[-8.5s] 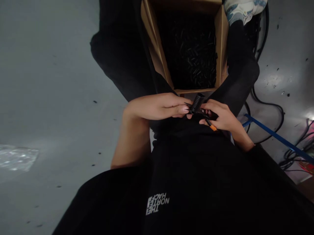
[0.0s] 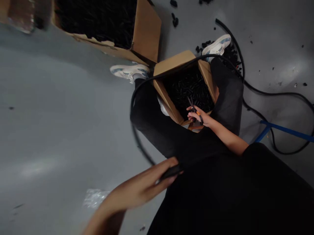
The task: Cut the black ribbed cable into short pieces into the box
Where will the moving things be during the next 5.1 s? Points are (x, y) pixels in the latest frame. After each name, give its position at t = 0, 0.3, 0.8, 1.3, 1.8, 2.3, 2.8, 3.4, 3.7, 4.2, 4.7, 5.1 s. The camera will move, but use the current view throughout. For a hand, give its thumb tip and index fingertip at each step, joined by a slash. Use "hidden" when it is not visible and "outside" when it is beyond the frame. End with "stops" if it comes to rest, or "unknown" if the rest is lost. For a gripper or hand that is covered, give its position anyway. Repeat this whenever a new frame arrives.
scissors with black and orange handles: (195, 111) (209, 116) (204, 122) (199, 126) (199, 127) (197, 134) (197, 136) (199, 131) (199, 130) (198, 132) (198, 134) (201, 133)
long black ribbed cable: (169, 172) (187, 111) (185, 113) (184, 120) (185, 121) (183, 130) (183, 136) (181, 121) (184, 123) (184, 128) (183, 135) (180, 123)
left hand: (179, 167)/(185, 163) (190, 118)/(191, 113) (186, 117)/(186, 114) (186, 121)/(184, 121) (188, 123)/(186, 121) (181, 133)/(184, 135) (180, 137)/(186, 143) (181, 123)/(184, 121) (184, 127)/(181, 124) (183, 129)/(180, 131) (184, 134)/(187, 136) (180, 125)/(180, 124)
right hand: (188, 114)/(188, 110) (202, 123)/(203, 114) (199, 127)/(203, 118) (196, 132)/(195, 123) (195, 132)/(196, 125) (192, 141)/(190, 131) (194, 144)/(190, 135) (195, 136)/(193, 128) (194, 135)/(195, 129) (191, 139)/(192, 130) (193, 141)/(191, 131) (198, 138)/(196, 130)

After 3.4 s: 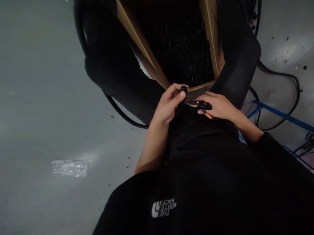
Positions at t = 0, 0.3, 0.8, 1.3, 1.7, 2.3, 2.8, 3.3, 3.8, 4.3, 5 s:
scissors with black and orange handles: (202, 106) (203, 105) (203, 108) (201, 110) (203, 109) (204, 107) (203, 108) (201, 114) (201, 111) (202, 107) (202, 112)
long black ribbed cable: (184, 91) (186, 94) (188, 100) (185, 110) (179, 93) (187, 96) (189, 100) (189, 114) (185, 100) (185, 96) (184, 113)
left hand: (185, 93)/(185, 91) (187, 98)/(180, 95) (188, 102)/(181, 103) (188, 108)/(188, 110) (182, 96)/(178, 94) (188, 100)/(180, 100) (193, 103)/(183, 104) (190, 114)/(188, 116) (187, 102)/(182, 100) (191, 102)/(180, 101) (186, 110)/(187, 113)
right hand: (198, 112)/(195, 102) (197, 111)/(197, 103) (196, 115)/(194, 104) (195, 117)/(192, 106) (199, 115)/(196, 104) (197, 114)/(196, 105) (196, 115)/(195, 105) (196, 122)/(192, 111) (198, 116)/(194, 107) (194, 113)/(196, 105) (196, 120)/(195, 113)

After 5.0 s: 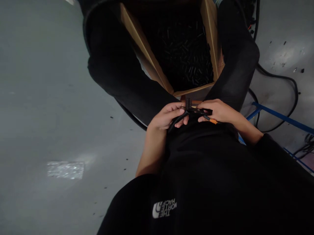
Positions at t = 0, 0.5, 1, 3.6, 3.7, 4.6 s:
scissors with black and orange handles: (202, 113) (201, 110) (203, 111) (207, 92) (208, 94) (205, 108)
long black ribbed cable: (185, 114) (184, 97) (191, 105) hidden (198, 94) (181, 99)
left hand: (187, 111)/(188, 114) (185, 96)/(184, 95) (191, 109)/(186, 110) unknown
right hand: (196, 120)/(195, 113) (197, 115)/(196, 109) (196, 116)/(195, 108) (205, 101)/(204, 93) (204, 103)/(203, 93) (204, 116)/(197, 105)

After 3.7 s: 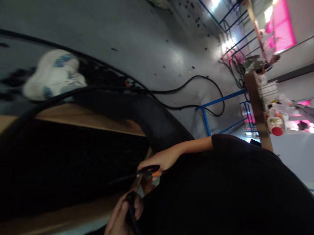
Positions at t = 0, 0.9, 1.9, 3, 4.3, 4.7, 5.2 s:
scissors with black and orange handles: (145, 172) (155, 186) (158, 186) (154, 197) (153, 188) (154, 201) (156, 203)
long black ribbed cable: (130, 201) (120, 228) (133, 212) (139, 222) (121, 217) (132, 231) (141, 232)
left hand: (131, 197)/(139, 196) (116, 234)/(120, 218) (130, 222)/(131, 221) (135, 229)/(143, 217) (128, 217)/(125, 224) outside outside/(147, 226)
right hand: (150, 182)/(140, 177) (161, 192)/(146, 193) (158, 196)/(142, 191) (159, 202)/(149, 199) (157, 196)/(147, 189) (160, 211)/(152, 202) (161, 212)/(154, 204)

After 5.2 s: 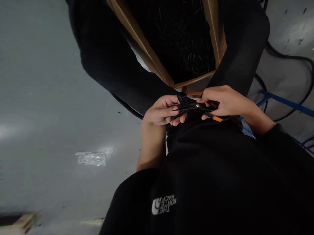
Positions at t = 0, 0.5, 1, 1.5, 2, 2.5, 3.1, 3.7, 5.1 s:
scissors with black and orange handles: (202, 108) (204, 100) (206, 96) (206, 96) (202, 102) (205, 95) (202, 95) (200, 95) (203, 101)
long black ribbed cable: (183, 110) (183, 104) (180, 88) (185, 86) (182, 101) (170, 80) (187, 88) (182, 89) (190, 102)
left hand: (179, 110)/(185, 112) (183, 101)/(184, 103) (178, 80)/(180, 82) (186, 87)/(180, 92) (183, 102)/(176, 103) (170, 82)/(170, 81) (187, 91)/(180, 95) (186, 93)/(177, 97) (189, 105)/(183, 106)
right hand: (199, 117)/(200, 107) (200, 111)/(200, 98) (204, 105)/(203, 94) (201, 103)/(201, 93) (197, 111)/(196, 98) (200, 102)/(201, 90) (196, 103)/(197, 89) (195, 104)/(197, 92) (198, 108)/(196, 95)

